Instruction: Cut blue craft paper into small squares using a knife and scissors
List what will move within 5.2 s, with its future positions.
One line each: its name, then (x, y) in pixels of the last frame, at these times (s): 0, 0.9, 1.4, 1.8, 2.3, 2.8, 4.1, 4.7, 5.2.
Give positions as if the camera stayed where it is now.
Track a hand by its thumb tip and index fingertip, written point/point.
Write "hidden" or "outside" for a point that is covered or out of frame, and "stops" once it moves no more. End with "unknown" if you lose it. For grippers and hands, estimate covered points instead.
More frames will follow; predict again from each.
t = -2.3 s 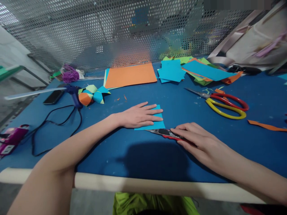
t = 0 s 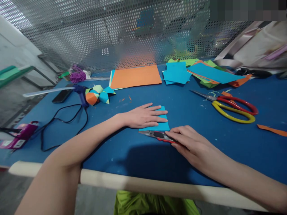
red utility knife: (164, 137) (188, 109) (194, 110) (199, 112) (206, 113) stops
double-layered blue paper square: (157, 120) (153, 119) (154, 120) (155, 119) (151, 98) (156, 77) (152, 68) (154, 69) (160, 84)
blue paper square: (176, 72) (176, 72) (176, 72) (176, 72) (176, 72) hidden (205, 26) (163, 69) (160, 86)
left hand: (157, 125)/(167, 121) (146, 115)/(147, 105) (149, 114)/(148, 113) (151, 108)/(147, 91) (150, 91)/(149, 93) (157, 72)/(155, 74) (149, 66)/(150, 65) (156, 67)/(145, 57) (156, 84)/(156, 84)
right hand: (174, 142)/(163, 140) (190, 110)/(183, 103) (159, 114)/(153, 106) (165, 114)/(164, 113) (181, 65)/(179, 59) unknown

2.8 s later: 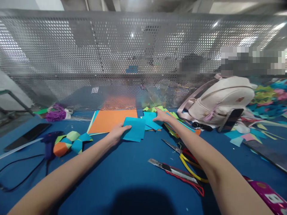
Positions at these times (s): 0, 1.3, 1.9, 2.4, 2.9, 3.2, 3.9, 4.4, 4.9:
double-layered blue paper square: (134, 129) (130, 122) (131, 124) (136, 138) (137, 143) (137, 143) (125, 138) (128, 139) (127, 138)
blue paper square: hidden (164, 101) (138, 124) (137, 138) (138, 143) (138, 143) hidden hidden hidden
blue paper square: hidden (148, 124) (148, 124) (148, 124) (148, 126) (147, 129) (132, 132) (129, 134) (128, 133)
blue paper square: hidden hidden hidden hidden hidden (157, 132) (157, 132) (151, 135) (153, 134)
left hand: (134, 127)/(134, 126) (128, 121)/(129, 119) (132, 125)/(125, 114) (133, 138)/(134, 136) (134, 143)/(134, 143) (134, 143)/(134, 141) (124, 127)/(128, 128) (128, 134)/(128, 129) (126, 133)/(126, 129)

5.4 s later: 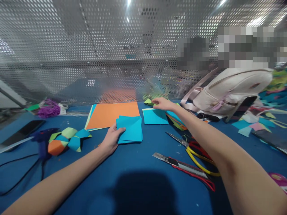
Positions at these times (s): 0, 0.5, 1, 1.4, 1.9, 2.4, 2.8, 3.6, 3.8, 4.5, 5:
red utility knife: (183, 167) (183, 167) (183, 167) (183, 167) (183, 167) (183, 167) (164, 158) (179, 163) stops
double-layered blue paper square: (129, 131) (147, 116) (153, 115) (151, 116) (151, 116) hidden hidden hidden hidden hidden hidden
blue paper square: (130, 128) (148, 114) (154, 114) (152, 114) hidden hidden hidden hidden hidden hidden hidden
blue paper square: (155, 116) (162, 115) hidden hidden hidden hidden hidden hidden hidden hidden hidden
blue origami paper sheet: hidden hidden hidden hidden (152, 112) (131, 154) (117, 167) (121, 179) (121, 180) (121, 180) (120, 183)
left hand: (128, 128)/(126, 122) (143, 108)/(142, 108) unknown
right hand: (151, 107)/(150, 104) (160, 117)/(160, 114) (157, 113)/(158, 111) (156, 119)/(155, 114) (156, 118)/(157, 118) (147, 171)/(132, 169) (166, 161)/(157, 148) (129, 167)/(130, 167) (130, 167)/(132, 167) (130, 169)/(132, 170) (131, 177)/(126, 180)

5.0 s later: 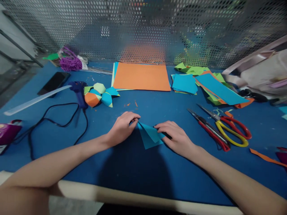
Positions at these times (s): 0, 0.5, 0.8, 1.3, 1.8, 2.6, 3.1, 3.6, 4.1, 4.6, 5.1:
left hand: (136, 120)/(140, 119) (137, 119)/(141, 119) (136, 118)/(139, 119) (137, 121)/(139, 123) (137, 121)/(138, 125) (138, 131)/(144, 128) (141, 132)/(144, 130) (142, 133)/(145, 130) (144, 137)/(145, 129) (138, 128)/(140, 124) (141, 129)/(145, 128)
right hand: (162, 132)/(157, 134) (159, 138)/(149, 135) (158, 138)/(149, 135) (159, 139)/(148, 136) (158, 140)/(148, 136) (158, 140)/(148, 136) (158, 141)/(150, 137) stops

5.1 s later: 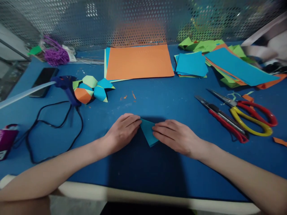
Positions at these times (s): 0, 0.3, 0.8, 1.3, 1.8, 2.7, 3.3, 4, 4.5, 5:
blue origami paper sheet: (150, 132) (150, 132) (150, 132) (152, 132) (152, 132) (150, 131) (153, 132) (162, 138) (159, 144) (160, 130)
left hand: (139, 125)/(145, 124) (142, 126)/(144, 124) (143, 126)/(144, 124) (136, 120)/(141, 117) (137, 117)/(140, 120) (139, 116)/(138, 120) (140, 116)/(138, 119) (158, 131)/(151, 136) (153, 123)/(148, 132) (149, 119)/(145, 124)
right hand: (160, 137)/(152, 134) (160, 137)/(153, 135) (161, 138)/(156, 137) (162, 138)/(158, 139) (165, 133)/(158, 135) (165, 132)/(157, 132) (166, 130)/(158, 126) (160, 128)/(162, 134) (158, 133)/(161, 140) (167, 121)/(169, 125)

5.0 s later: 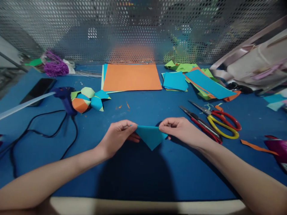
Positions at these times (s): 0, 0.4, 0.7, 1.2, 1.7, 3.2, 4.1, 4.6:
blue origami paper sheet: (152, 136) (153, 143) (152, 139) (154, 140) (156, 142) (156, 121) (150, 129) (149, 130)
left hand: (142, 126)/(138, 130) (152, 140)/(149, 146) (151, 139)/(150, 143) (151, 139)/(149, 145) (155, 141)/(148, 149) (149, 136)/(141, 143) (150, 144)/(144, 145) (151, 138)/(152, 138)
right hand: (157, 128)/(159, 132) (156, 131)/(157, 132) (154, 130)/(155, 124) (157, 124)/(160, 131) (160, 117)/(165, 130) (155, 127)/(162, 132) (150, 135)/(161, 143) (149, 137)/(161, 144)

